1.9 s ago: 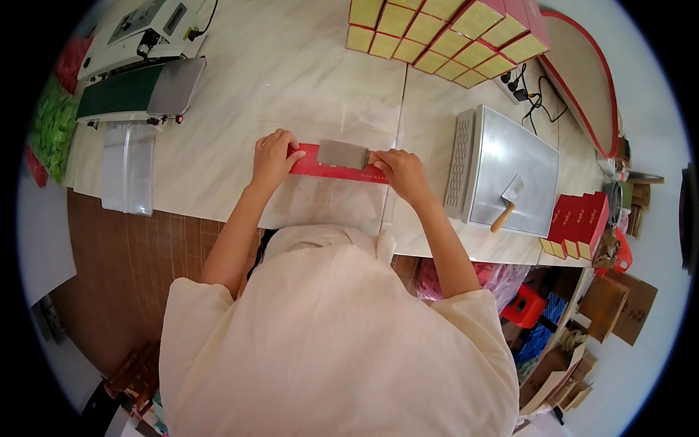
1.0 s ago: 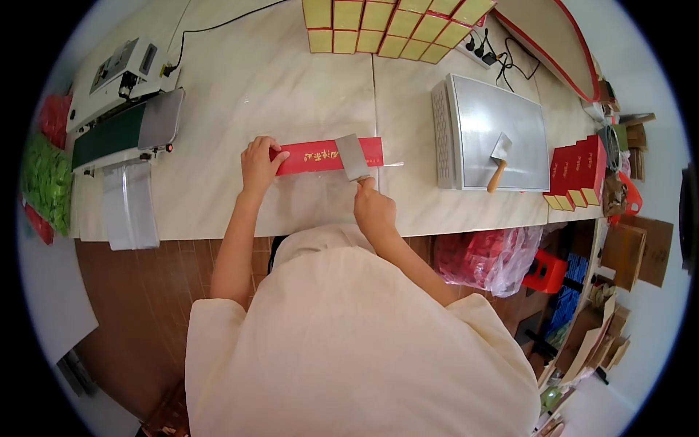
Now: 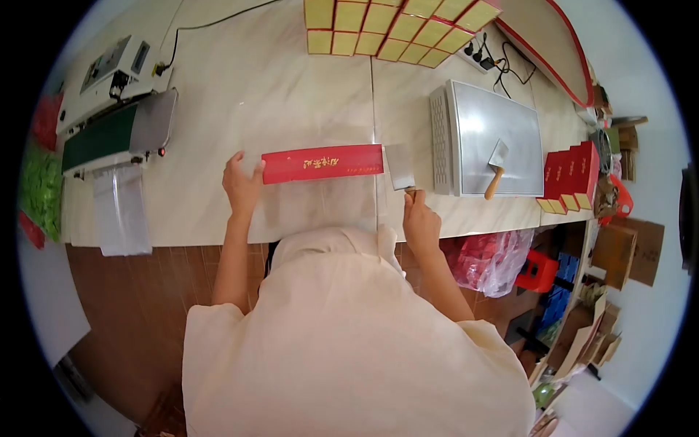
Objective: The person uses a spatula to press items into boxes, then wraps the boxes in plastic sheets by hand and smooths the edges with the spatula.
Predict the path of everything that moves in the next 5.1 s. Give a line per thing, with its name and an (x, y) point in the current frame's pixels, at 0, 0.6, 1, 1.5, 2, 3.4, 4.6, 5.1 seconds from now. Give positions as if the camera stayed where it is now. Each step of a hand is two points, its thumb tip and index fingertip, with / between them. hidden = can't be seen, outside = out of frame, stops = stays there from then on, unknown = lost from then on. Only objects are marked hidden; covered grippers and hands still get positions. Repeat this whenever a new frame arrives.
metal spatula with wooden handle: (405, 182) (355, 181) (382, 181) (310, 182) (295, 160) (313, 185) (278, 180) (300, 158)
left hand: (262, 163)/(243, 153) (252, 167)/(255, 176) (250, 167)/(252, 177) (247, 166)/(255, 175) (246, 165)/(254, 176) (246, 165)/(254, 176) (242, 167)/(254, 176) (230, 179)/(241, 176)
right hand: (404, 196)/(414, 198) (359, 198)/(368, 200) (381, 195)/(390, 201) (325, 184)/(330, 179) (308, 163)/(314, 158) (323, 199)/(331, 197) (280, 197)/(292, 197) (308, 174)/(317, 172)

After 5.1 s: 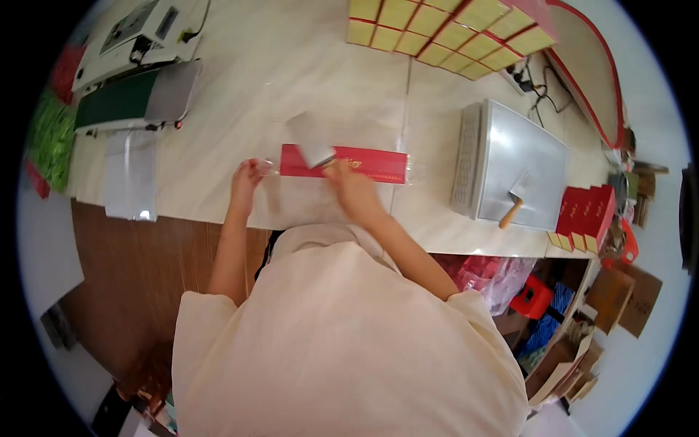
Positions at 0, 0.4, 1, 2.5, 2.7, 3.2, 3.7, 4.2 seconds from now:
red and gold box in clear film: (344, 163) (344, 163) (342, 162) (342, 167) (342, 167) (314, 142) stops
metal spatula with wooden handle: (322, 156) (509, 160) stops
metal spatula with wooden handle: (518, 196) (518, 196) (518, 196) (518, 196) (519, 196) (475, 182) (398, 201) (373, 187)
left hand: (246, 161)/(258, 160) (241, 156)/(251, 156) (254, 180)/(273, 183) (230, 145)/(242, 119) (334, 152)/(328, 140) (352, 173)/(340, 165) (324, 153)/(315, 151) (315, 183)/(310, 168)
right hand: (328, 174)/(338, 173) (506, 166)/(505, 172) (325, 180)/(328, 143) (515, 192)/(527, 192) (509, 203)/(518, 209) (479, 201)/(481, 197) (416, 216)/(425, 209) (391, 200)/(401, 200)

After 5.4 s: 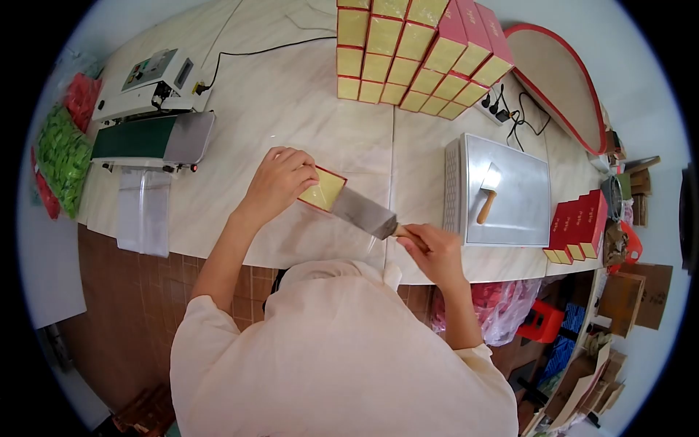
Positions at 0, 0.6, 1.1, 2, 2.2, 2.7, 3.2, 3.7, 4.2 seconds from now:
red and gold box in clear film: (318, 187) (316, 186) (315, 187) (314, 184) (311, 185) (341, 177) (388, 192) (331, 203) (333, 189)
metal spatula with wooden handle: (384, 224) (361, 204) (360, 197) (473, 191) (512, 207) (500, 216) stops
left hand: (314, 182)/(309, 179) (312, 177)/(311, 172) (319, 169)/(320, 164) (275, 182)/(254, 136) (289, 207)/(284, 156) (336, 175)/(309, 146) (357, 224)/(363, 204) (286, 195)/(295, 169) (292, 181)/(285, 160)
right hand: (398, 239)/(407, 231) (375, 215)/(384, 211) (377, 205)/(382, 199) (480, 202)/(476, 203) (518, 214)/(513, 219) (484, 217)/(496, 211) (365, 222)/(408, 199) (329, 232)/(358, 192) (385, 213)/(415, 184)

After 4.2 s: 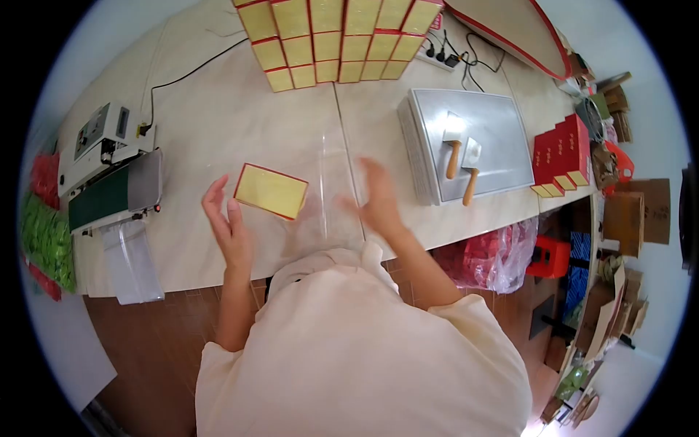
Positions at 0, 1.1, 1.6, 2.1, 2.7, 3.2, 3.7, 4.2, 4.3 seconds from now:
metal spatula with wooden handle: (453, 140) (346, 220) (319, 210) (320, 204) (352, 211) (304, 203) (292, 210) stops
left hand: (229, 199)/(219, 179) (277, 199)/(271, 200) (267, 196)/(265, 194) (266, 199)/(268, 196) (264, 201)/(264, 196) (229, 214)/(235, 196) (267, 217)/(272, 203) (273, 198)/(270, 198) (272, 197)/(268, 197)
right hand: (340, 197)/(362, 159) (372, 232)/(375, 218) (343, 222)/(345, 210) (344, 215)/(342, 202) (377, 224)/(376, 206) (327, 217)/(326, 199) (312, 220)/(310, 203) stops

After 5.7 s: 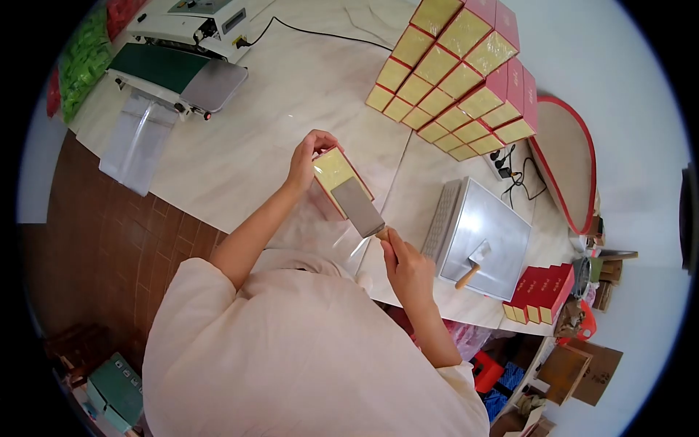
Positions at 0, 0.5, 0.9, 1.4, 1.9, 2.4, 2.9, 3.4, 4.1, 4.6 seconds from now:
red and gold box in clear film: (339, 182) (340, 183) (337, 183) (338, 182) (340, 182) (345, 185) (341, 185) (336, 177) (351, 177) (300, 164)
metal spatula with wooden handle: (372, 224) (385, 243) (358, 202) (358, 201) (357, 200) (429, 217) (473, 230) stops
left hand: (308, 133)/(334, 142) (309, 129)/(338, 141) (300, 132)/(338, 143) (303, 131)/(330, 140) (305, 130)/(331, 140) (324, 151)/(324, 139) (347, 184)/(318, 137) (303, 167)/(305, 160) (293, 141)/(336, 151) (262, 148)/(278, 140)
right hand: (384, 243)/(389, 230) (398, 260)/(401, 248) (372, 220)/(377, 207) (365, 221)/(373, 204) (365, 218)/(375, 202) (436, 235)/(434, 233) (468, 235)/(472, 238) (333, 185)/(368, 151) (368, 251)/(429, 212) (322, 220)/(342, 194)

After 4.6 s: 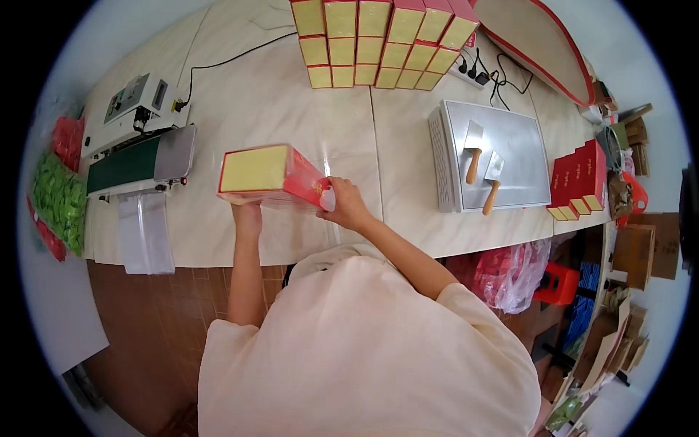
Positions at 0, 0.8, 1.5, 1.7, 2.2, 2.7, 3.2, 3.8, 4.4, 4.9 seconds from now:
red and gold box in clear film: (271, 177) (303, 183) (308, 181) (313, 184) (312, 183) (310, 179) (306, 181) stops
metal spatula with wooden handle: (494, 178) (494, 178) (494, 178) (494, 178) (494, 178) (438, 177) (395, 202) (373, 200) (361, 198) (353, 198)
left hand: (228, 183)/(242, 167) (273, 167)/(271, 158) (335, 212)/(329, 195) (335, 211)/(332, 202) (337, 181)/(345, 177) (347, 183)/(328, 182) (320, 178)/(312, 180) (311, 192)/(302, 187) (306, 208)/(307, 186) (306, 204)/(303, 198)
right hand: (319, 213)/(325, 181) (326, 181)/(334, 157) (439, 162)/(441, 158) (482, 178)/(484, 178) (488, 188)/(496, 192) (445, 192)/(450, 187) (414, 214)/(418, 201) (391, 210)/(397, 204) (379, 208)/(388, 206) (370, 203)/(373, 198)

